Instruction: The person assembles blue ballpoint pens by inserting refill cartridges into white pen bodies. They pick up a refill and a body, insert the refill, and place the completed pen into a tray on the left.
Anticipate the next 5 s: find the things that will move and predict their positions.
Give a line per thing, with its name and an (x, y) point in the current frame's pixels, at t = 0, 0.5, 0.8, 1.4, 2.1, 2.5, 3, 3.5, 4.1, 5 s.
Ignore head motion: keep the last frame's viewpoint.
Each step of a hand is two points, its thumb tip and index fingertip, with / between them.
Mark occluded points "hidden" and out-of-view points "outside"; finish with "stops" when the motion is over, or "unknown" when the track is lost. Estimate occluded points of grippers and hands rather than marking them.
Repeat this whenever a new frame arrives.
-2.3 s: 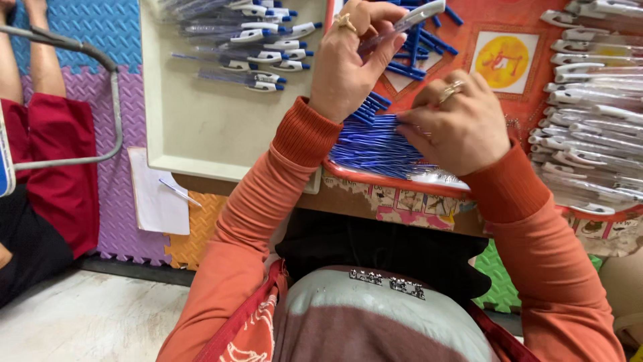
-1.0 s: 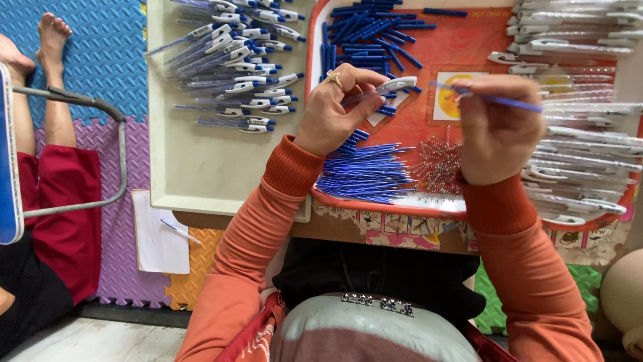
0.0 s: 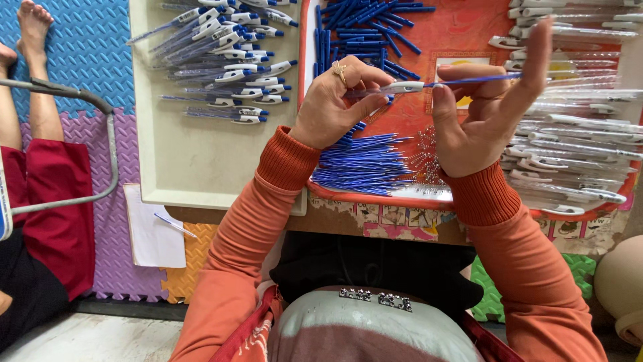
clear pen barrel with white clip: (387, 89) (376, 74) (373, 70) (379, 77) (382, 84) (390, 86) (403, 87) (419, 73) (416, 62) (372, 64)
thin blue ink refill: (477, 79) (379, 73) (376, 69) (382, 77) (386, 84) (392, 86) (408, 86) (428, 72) (504, 53) (410, 96)
blue plastic plunger tube: hidden hidden hidden (464, 75) (458, 78) (454, 80) (473, 61) (504, 53) (594, 47) (488, 54)
left hand: (387, 96)/(390, 80) (379, 86)/(378, 67) (376, 81)/(376, 63) (379, 87)/(380, 70) (383, 92)/(384, 77) (379, 90)/(393, 73) (384, 90)/(393, 60) (379, 86)/(374, 46) (366, 77)/(369, 62) (343, 61)/(353, 53)
right hand: (442, 77)/(540, 38) (437, 75)/(434, 45) (407, 79)/(403, 67) (444, 76)/(443, 69) (435, 79)/(435, 76) (433, 81)/(435, 82) (448, 71)/(455, 82) (489, 59)/(487, 71) (577, 49)/(559, 53) (469, 59)/(470, 69)

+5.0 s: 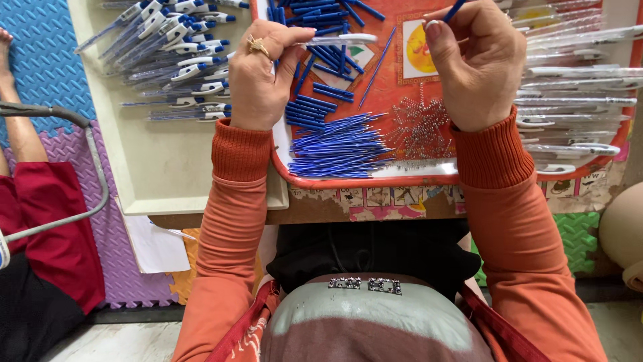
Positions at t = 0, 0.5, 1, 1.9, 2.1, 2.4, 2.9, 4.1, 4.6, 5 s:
clear pen barrel with white clip: (332, 40) (333, 33) (334, 19) (355, 27) (361, 38) (364, 41) (372, 52) stops
blue plastic plunger tube: (453, 12) (436, 23) (444, 27) (460, 35) (461, 35) (463, 35) (444, 47) (463, 21) (462, 23) (449, 27)
thin blue ink refill: hidden hidden hidden (450, 22) (509, 10) (493, 16) (476, 28) (379, 48) (377, 50) (374, 52)
left hand: (300, 42)/(308, 31) (295, 39)/(303, 29) (285, 38)/(295, 17) (297, 47)/(308, 24) (307, 54)/(316, 34) (310, 58)/(321, 37) (336, 72)/(346, 51) stops
right hand: (433, 21)/(436, 32) (423, 30)/(442, 14) (394, 66)/(376, 60) (442, 32)/(438, 27) (455, 24)/(462, 22) (436, 29)/(442, 26) (415, 37)/(420, 36) (442, 30)/outside (476, 12)/outside (459, 15)/(475, 4)

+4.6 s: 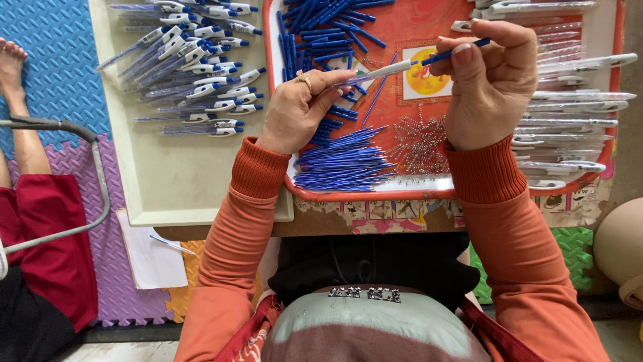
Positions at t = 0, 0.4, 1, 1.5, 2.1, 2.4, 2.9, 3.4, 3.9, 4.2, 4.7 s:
clear pen barrel with white clip: (374, 74) (376, 76) (384, 75) (387, 74) (389, 74) (389, 77) (389, 76) (332, 78) hidden hidden hidden
blue plastic plunger tube: (455, 52) (444, 55) (410, 66) (412, 64) (413, 64) (415, 66) (415, 65) (360, 72) hidden hidden hidden
thin blue ink refill: (379, 73) (376, 76) (376, 78) (378, 78) (378, 79) (379, 83) (379, 81) (323, 79) hidden hidden hidden
left hand: (339, 90)/(350, 72) (340, 91)/(352, 74) (342, 98)/(353, 76) (343, 98)/(354, 78) (345, 102)/(355, 81) (345, 104)/(356, 84) (346, 104)/(357, 84) (296, 87)/(300, 76) (133, 80)/(120, 61) (166, 61)/(137, 35) (227, 49)/outside
right hand: (467, 43)/(477, 30) (453, 45)/(466, 36) (420, 64)/(411, 39) (428, 60)/(425, 56) (429, 58)/(432, 63) (431, 57)/(431, 55) (433, 56)/(436, 62) (442, 50)/(434, 58) (431, 52)/(427, 63) (422, 60)/(420, 68) (546, 10)/(544, 5)

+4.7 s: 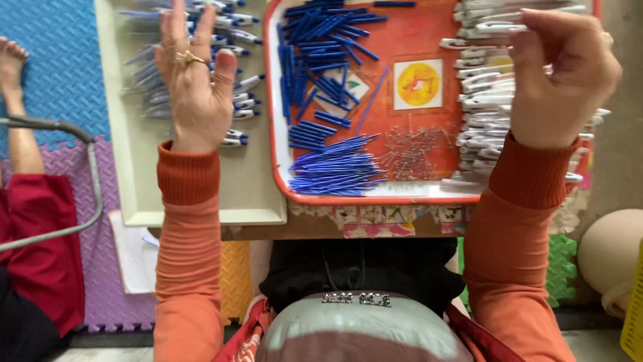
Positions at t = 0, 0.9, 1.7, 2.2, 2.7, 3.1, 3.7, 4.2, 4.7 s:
thin blue ink refill: (373, 100) (373, 100) (373, 100) (373, 100) (373, 100) (373, 100) (373, 100) (373, 100) (366, 114)
clear pen barrel with white clip: hidden hidden (327, 63) (338, 63) (346, 74) (350, 85) (354, 87) (335, 72) (337, 68)
left hand: (229, 62)/(212, 14) (330, 77)/(339, 63) (323, 75)/(329, 53) (327, 78)/(334, 56) (333, 86)/(349, 68) (340, 93)/(355, 78) (340, 93)/(355, 80) (326, 81)/(339, 61) (326, 79)/(341, 61)
right hand: (521, 34)/(519, 29) (444, 68)/(451, 65) (387, 100)/(393, 99) (375, 81)/(383, 80) (398, 65)/(396, 63) (402, 69)/(390, 70) (389, 74)/(395, 74) (382, 86)/(381, 83) (371, 106)/(383, 102)

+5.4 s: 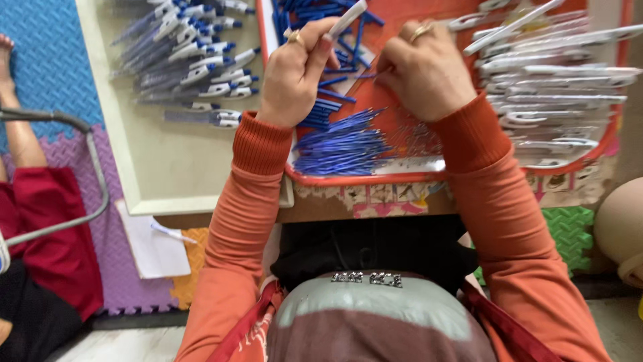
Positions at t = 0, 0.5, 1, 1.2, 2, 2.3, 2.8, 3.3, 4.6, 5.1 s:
thin blue ink refill: (374, 75) (386, 77) (389, 74) (385, 76) (388, 74) (373, 86) (380, 83) stops
clear pen barrel with white clip: (339, 26) (335, 32) (334, 34) (335, 34) (337, 32) (333, 36) (347, 43) (360, 50) (341, 34) (356, 37)
thin blue ink refill: hidden hidden hidden hidden hidden hidden (364, 120) (413, 28) hidden hidden
left hand: (326, 42)/(342, 23) (325, 43)/(337, 15) (325, 44)/(339, 31) (324, 44)/(339, 31) (325, 42)/(337, 17) (326, 45)/(336, 45) (326, 45)/(328, 64) (344, 61)/(363, 43) (328, 45)/(342, 22) (336, 51)/(352, 31)
right hand: (378, 71)/(390, 65) (384, 77)/(396, 69) (396, 67)/(400, 70) (400, 69)/(408, 69) (397, 67)/(404, 69) (376, 84)/(386, 79) (359, 118)/(360, 118) (431, 16)/(446, 17) (411, 30)/(412, 33) (424, 19)/(433, 47)

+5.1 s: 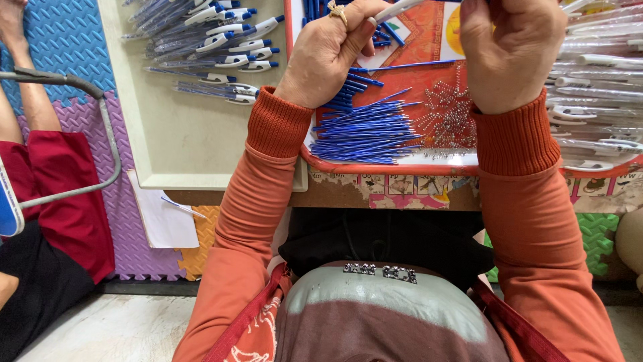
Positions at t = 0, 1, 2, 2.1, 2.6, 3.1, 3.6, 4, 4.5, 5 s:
clear pen barrel with white clip: (392, 11) (405, 18) (404, 19) stops
left hand: (368, 26)/(388, 3) (379, 34)/(400, 8) (379, 38)/(397, 15) stops
right hand: outside/(478, 27) outside outside/(452, 1) outside/(456, 3) outside/(466, 9) outside (446, 3)/outside outside outside outside/(454, 11)

